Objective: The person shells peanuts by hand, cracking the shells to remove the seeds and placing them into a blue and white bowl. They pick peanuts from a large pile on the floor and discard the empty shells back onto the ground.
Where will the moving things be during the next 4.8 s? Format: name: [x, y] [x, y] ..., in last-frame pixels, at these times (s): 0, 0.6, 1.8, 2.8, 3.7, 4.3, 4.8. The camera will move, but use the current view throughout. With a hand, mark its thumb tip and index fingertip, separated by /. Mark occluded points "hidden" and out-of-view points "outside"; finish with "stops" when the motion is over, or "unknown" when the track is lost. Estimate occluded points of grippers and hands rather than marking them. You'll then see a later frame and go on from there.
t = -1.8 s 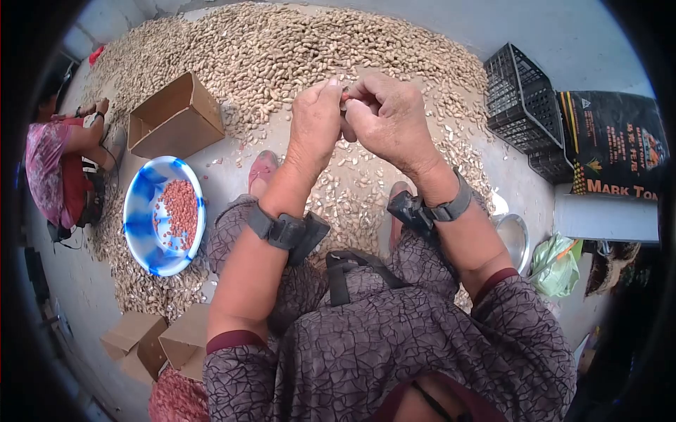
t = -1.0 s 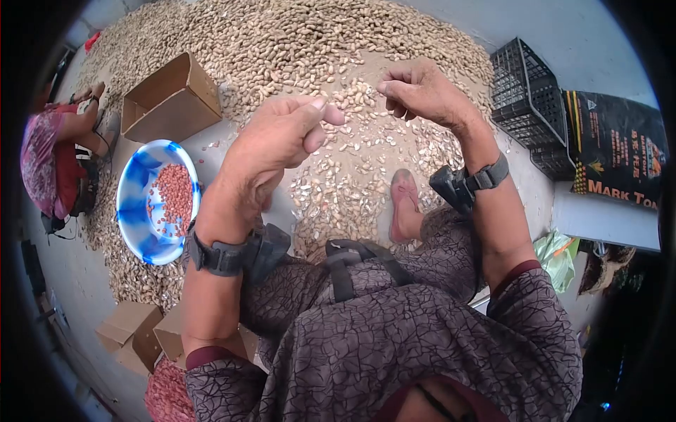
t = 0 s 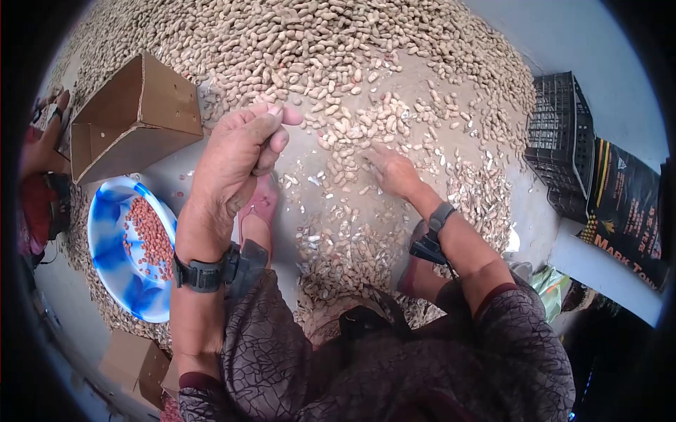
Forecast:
peanut pod: hidden hidden hidden hidden [356, 175] [546, 276] [572, 335]
left hand: [280, 110]/[297, 120] [279, 134]/[296, 142] [250, 154]/[270, 158] [273, 154]/[289, 159] [318, 160]/[328, 164] [542, 292]/[530, 296] [560, 352]/[562, 341]
right hand: [377, 172]/[367, 154] [364, 181]/[365, 185] [361, 174]/[362, 182] [347, 193]/[342, 182] [367, 174]/[358, 171] [564, 275]/[542, 263] [585, 337]/[570, 320]

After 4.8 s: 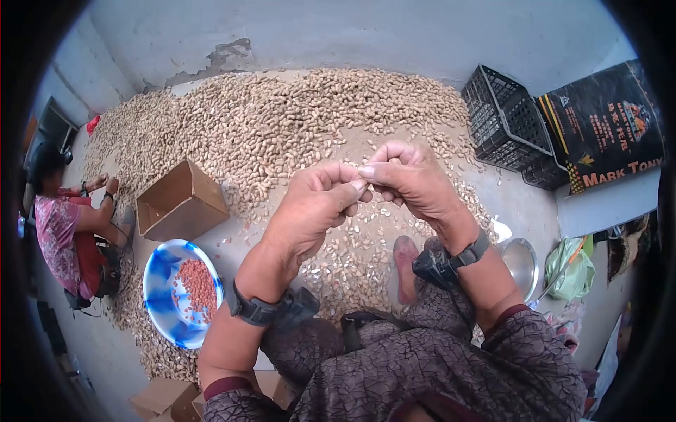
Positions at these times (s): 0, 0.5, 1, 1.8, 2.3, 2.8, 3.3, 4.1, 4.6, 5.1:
peanut pod: [363, 175] [382, 182] [387, 175] [372, 202] [370, 180] [354, 177] [346, 174] [342, 183] [352, 192] hidden
left hand: [362, 186]/[368, 184] [379, 182]/[393, 170] [391, 180]/[400, 162] [384, 203]/[397, 179] [368, 187]/[382, 176] [350, 181]/[360, 168] [344, 175]/[357, 169] [330, 173]/[345, 174] [346, 174]/[358, 187] [356, 186]/[368, 190]
right hand: [367, 169]/[368, 174] [397, 171]/[367, 168] [389, 176]/[369, 170] [372, 184]/[360, 191] [363, 180]/[356, 189] [359, 173]/[363, 186] [351, 167]/[353, 179] [350, 185]/[348, 189] [362, 201]/[360, 195] [397, 162]/[395, 185]

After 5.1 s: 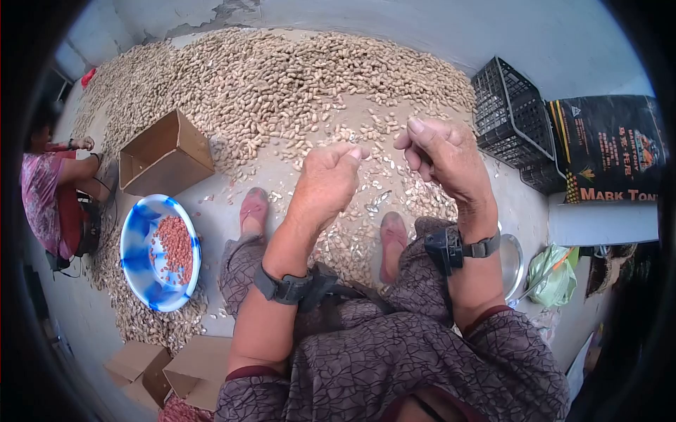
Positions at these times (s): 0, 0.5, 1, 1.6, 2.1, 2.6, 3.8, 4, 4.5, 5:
peanut pod: hidden [392, 162] [359, 143] [349, 148] [341, 151] [345, 153] [341, 150] [335, 146] stops
left hand: [357, 150]/[368, 156] [386, 161]/[391, 144] [349, 143]/[350, 137] [344, 142]/[350, 144] [330, 139]/[341, 145] [336, 151]/[354, 142] [330, 146]/[367, 154] [324, 139]/[347, 133] [335, 145]/[348, 139] [320, 142]/[338, 135]
right hand: [409, 127]/[402, 154] [385, 127]/[378, 152] [374, 140]/[370, 148] [356, 148]/[358, 153] [353, 148]/[355, 149] [353, 145]/[345, 146] [345, 144]/[336, 161] [351, 130]/[350, 147] [342, 142]/[342, 155] [344, 143]/[340, 155]

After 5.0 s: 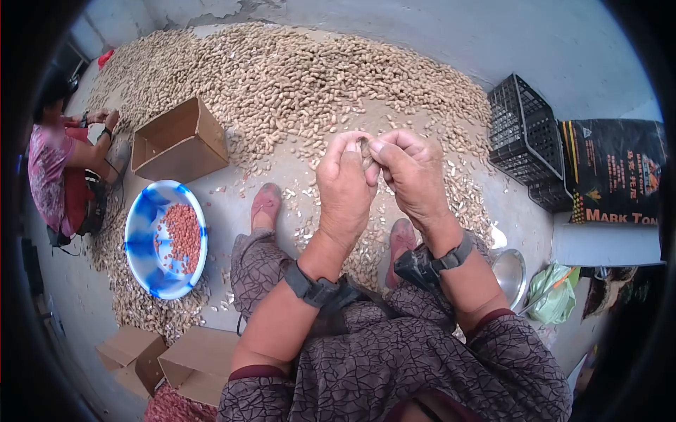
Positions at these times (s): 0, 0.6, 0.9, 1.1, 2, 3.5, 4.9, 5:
peanut pod: hidden hidden [418, 166] [410, 169] [380, 142] [383, 142] [369, 150] [369, 150]
left hand: [354, 141]/[370, 137] [371, 139]/[380, 161] [403, 160]/[410, 161] [405, 174]/[411, 161] [377, 146]/[386, 135] [379, 141]/[392, 132] [357, 138]/[368, 154] [357, 138]/[369, 155]
right hand: [378, 145]/[373, 156] [416, 162]/[415, 182] [418, 119]/[399, 156] [412, 124]/[394, 158] [403, 132]/[381, 131] [392, 136]/[386, 147] [372, 170]/[379, 169] [372, 170]/[380, 171]

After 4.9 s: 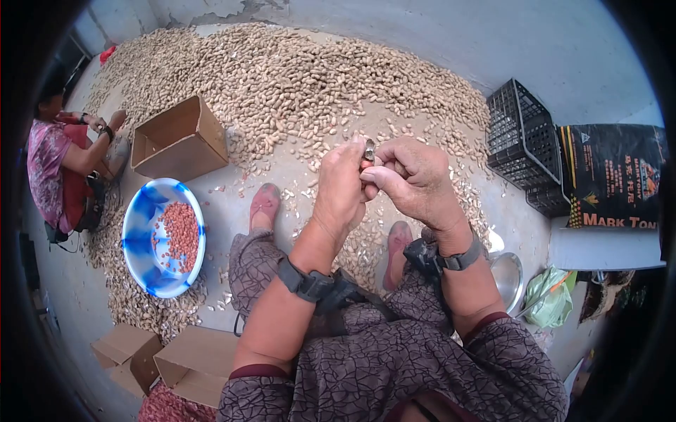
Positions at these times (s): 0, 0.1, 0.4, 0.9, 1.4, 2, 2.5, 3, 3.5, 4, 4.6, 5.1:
handful of red peanut kernels: hidden hidden hidden hidden [359, 170] hidden hidden hidden hidden [374, 186] [368, 186] [363, 186]
left hand: [359, 139]/[369, 155] [358, 139]/[370, 156] [355, 143]/[369, 150] [406, 169]/[415, 169] [360, 139]/[374, 148] [371, 142]/[376, 135] [372, 138]/[387, 146] [385, 153]/[403, 149] [392, 155]/[408, 156] [380, 152]/[403, 147] [379, 151]/[401, 150] [361, 143]/[392, 153]
right hand: [373, 170]/[380, 170] [373, 170]/[380, 171] [404, 141]/[402, 157] [407, 124]/[383, 162] [397, 149]/[390, 148] [399, 141]/[392, 145] [386, 147]/[379, 136] [385, 160]/[366, 153] [387, 155]/[368, 147] [384, 153]/[365, 152] [381, 160]/[367, 156] [371, 160]/[364, 161]

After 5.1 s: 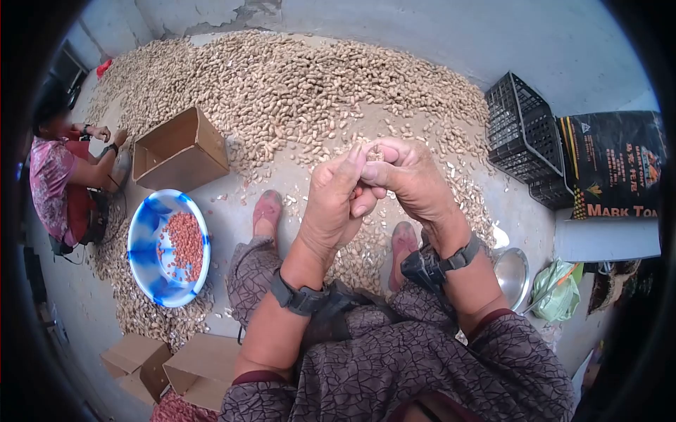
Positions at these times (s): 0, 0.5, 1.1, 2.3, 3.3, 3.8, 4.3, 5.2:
left hand: [353, 148]/[386, 156] [354, 148]/[370, 154] [369, 160]/[372, 164] [356, 147]/[373, 145] [356, 142]/[376, 148] [351, 144]/[375, 142] [338, 141]/[365, 144] [367, 147]/[376, 148]
right hand: [364, 165]/[357, 166] [376, 151]/[365, 154] [383, 160]/[375, 161] [384, 154]/[370, 157] [380, 158]/[375, 150] [385, 150]/[376, 145] [387, 160]/[377, 149] [383, 153]/[380, 152]

